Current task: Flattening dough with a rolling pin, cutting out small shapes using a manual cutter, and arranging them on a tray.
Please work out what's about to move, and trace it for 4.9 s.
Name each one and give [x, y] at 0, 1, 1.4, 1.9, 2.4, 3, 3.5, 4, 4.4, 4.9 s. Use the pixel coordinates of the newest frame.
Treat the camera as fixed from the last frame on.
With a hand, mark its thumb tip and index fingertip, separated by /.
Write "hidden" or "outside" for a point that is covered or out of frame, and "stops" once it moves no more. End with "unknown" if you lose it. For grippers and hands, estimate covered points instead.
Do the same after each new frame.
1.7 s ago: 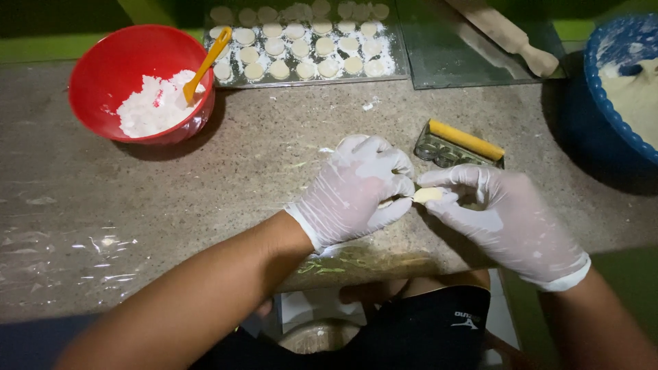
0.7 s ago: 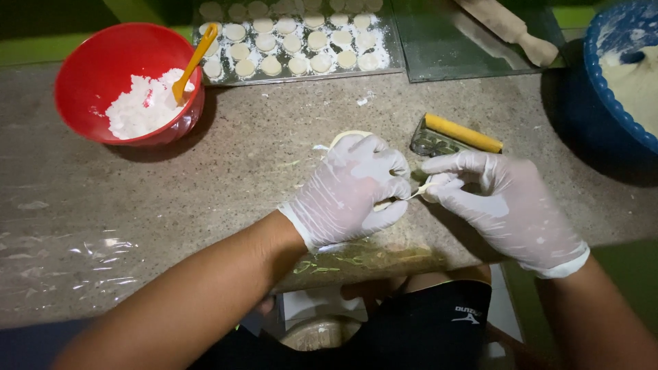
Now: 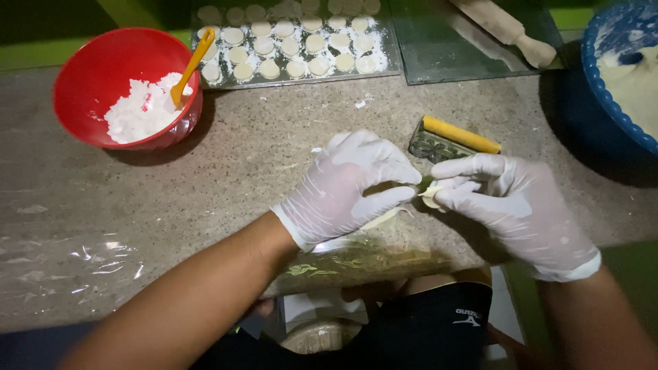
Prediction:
small round dough disc: [431, 194] [413, 187] [402, 178] [397, 154] [391, 148] [383, 19] [366, 12] [371, 19] stops
flattened dough sheet: [380, 214] [360, 184] stops
left hand: [414, 195]/[420, 184] [410, 183]/[417, 178] [399, 168]/[403, 173] [400, 161]/[404, 141] [392, 149]/[391, 124] [355, 125]/[361, 104] [357, 127]/[360, 104] [360, 128]/[362, 107] [354, 123]/[360, 102] [353, 151]/[362, 126]
right hand: [440, 199]/[432, 174] [416, 191]/[412, 163] [405, 188]/[403, 149] [395, 181]/[402, 154] [399, 158]/[389, 134] [378, 20]/[383, 15] [369, 11]/[368, 8] [386, 14]/[373, 7] [377, 11]/[375, 14] [405, 161]/[396, 129]

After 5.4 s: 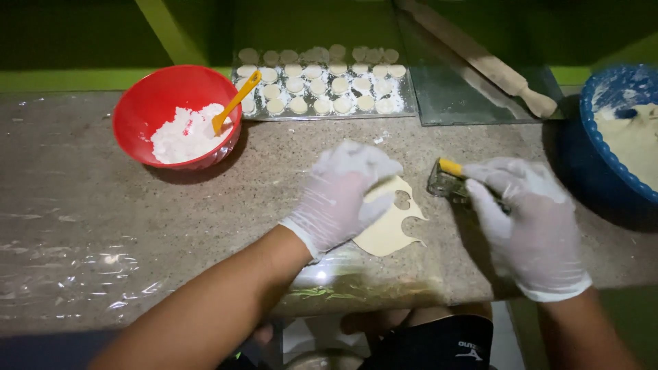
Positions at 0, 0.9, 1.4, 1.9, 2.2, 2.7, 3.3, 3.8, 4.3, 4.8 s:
metal dough cutter with yellow handle: [458, 181] [471, 195] [434, 237] [432, 264] [413, 278] [438, 234] [426, 243] [418, 241] [414, 242] [403, 239]
left hand: [396, 194]/[397, 174] [404, 189]/[410, 177] [399, 257]/[423, 220] [413, 222]/[432, 218] [419, 233]/[437, 206] [410, 230]/[417, 210] [402, 236]/[418, 218] [399, 240]/[416, 219] [396, 243]/[403, 223] [397, 247]/[397, 232]
right hand: [471, 187]/[466, 167] [485, 193]/[468, 176] [462, 259]/[466, 228] [479, 280]/[444, 263] [419, 263]/[419, 246] [451, 252]/[449, 214] [433, 261]/[432, 225] [433, 260]/[428, 225] [430, 261]/[424, 225] [429, 256]/[404, 228]

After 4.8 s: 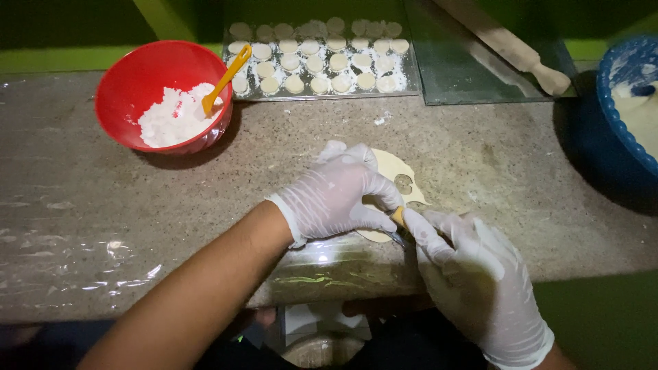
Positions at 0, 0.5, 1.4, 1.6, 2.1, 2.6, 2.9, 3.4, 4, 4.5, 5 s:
metal dough cutter with yellow handle: [404, 226] [401, 225] [403, 235] [401, 229] [477, 187] [484, 173] [496, 178] stops
left hand: [397, 234]/[398, 218] [399, 240]/[414, 188] [408, 215]/[418, 194] [405, 189]/[413, 181] [397, 183]/[412, 182] [374, 171]/[369, 153] [374, 168]/[373, 143] [387, 221]/[394, 219] [380, 256]/[378, 223] [371, 246]/[376, 235] [385, 206]/[381, 203]
right hand: [431, 244]/[406, 215] [423, 243]/[407, 211] [422, 243]/[407, 218] [420, 247]/[411, 212] [502, 184]/[489, 147] [503, 156]/[503, 130] [409, 247]/[406, 218] [418, 228]/[402, 211] [411, 226]/[400, 199] [411, 228]/[402, 194] [400, 226]/[390, 210]

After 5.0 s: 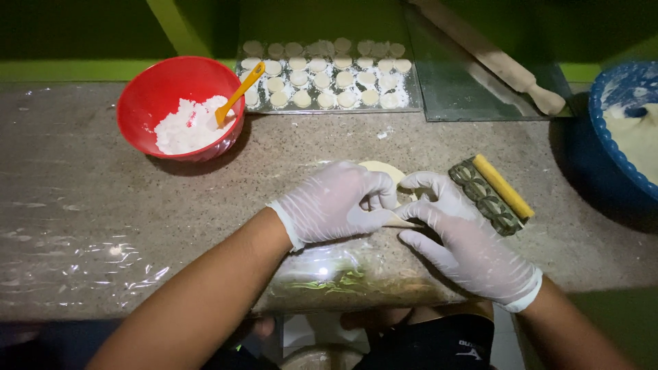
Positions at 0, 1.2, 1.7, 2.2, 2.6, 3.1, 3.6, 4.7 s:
small round dough disc: hidden [394, 220] [399, 220] [396, 223] [396, 219] [394, 219] [401, 217] [417, 212]
left hand: [386, 216]/[383, 213] [382, 220]/[386, 211] [384, 219]/[390, 207] [397, 218]/[400, 213] [378, 209]/[399, 207] [384, 208]/[406, 209] [405, 214]/[407, 212] [414, 228]/[416, 205]
right hand: [401, 235]/[391, 220] [394, 228]/[385, 227] [388, 229]/[387, 222] [398, 231]/[391, 226] [412, 214]/[419, 189] [388, 227]/[402, 223] [402, 223]/[410, 228] [410, 218]/[405, 208]

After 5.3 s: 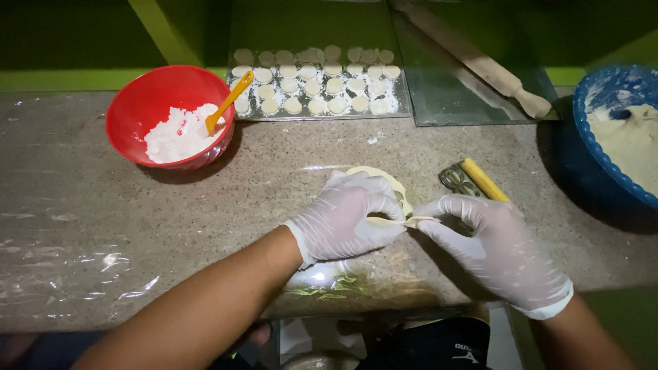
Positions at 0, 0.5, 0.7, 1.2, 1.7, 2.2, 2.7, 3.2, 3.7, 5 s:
small round dough disc: [421, 221] [421, 223] [422, 222] [431, 210] [373, 145] [363, 140] [371, 141] [374, 142] [370, 146] [379, 143]
flattened dough sheet: [386, 206] [386, 205] [386, 205] [369, 208] stops
left hand: [398, 227]/[396, 237] [403, 228]/[403, 231] [397, 225]/[398, 235] [411, 210]/[421, 194] [355, 122]/[373, 148] [363, 132]/[347, 104] [372, 150]/[361, 108] [372, 146]/[362, 111] [369, 149]/[359, 113] [377, 144]/[368, 117]
right hand: [418, 228]/[410, 219] [418, 229]/[410, 227] [422, 229]/[417, 225] [438, 216]/[421, 210] [376, 146]/[367, 142] [364, 141]/[362, 130] [369, 145]/[365, 130] [375, 147]/[368, 130] [376, 142]/[372, 116] [380, 144]/[382, 135]

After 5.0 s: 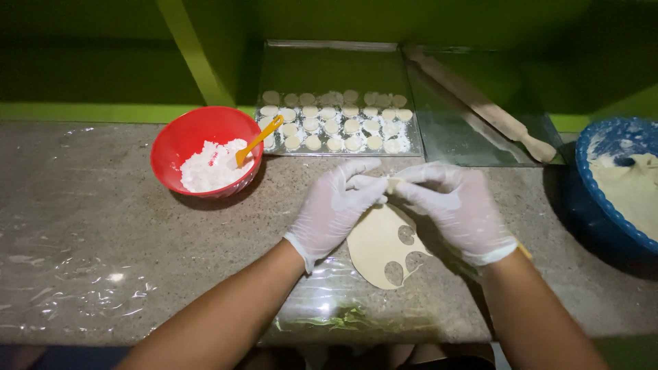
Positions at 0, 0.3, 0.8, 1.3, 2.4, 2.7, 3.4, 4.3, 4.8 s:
metal dough cutter with yellow handle: [522, 252] [522, 252] [522, 252] [522, 252] [487, 239] [460, 206] [415, 197] [408, 199] [406, 203]
small round dough disc: [393, 185] [453, 178] [406, 128] stops
left hand: [390, 186]/[383, 160] [383, 198]/[387, 180] [380, 198]/[383, 181] [379, 202]/[380, 185] [383, 223]/[391, 202] [386, 195]/[391, 186] [398, 214]/[397, 195] [396, 207]/[398, 195] [399, 211]/[399, 204]
right hand: [394, 187]/[395, 179] [453, 179]/[452, 172] [404, 129]/[402, 127] [410, 120]/[402, 114] [491, 230]/[493, 215] [471, 199]/[466, 190] [416, 203]/[409, 187] [412, 206]/[402, 191] [410, 206]/[403, 191]

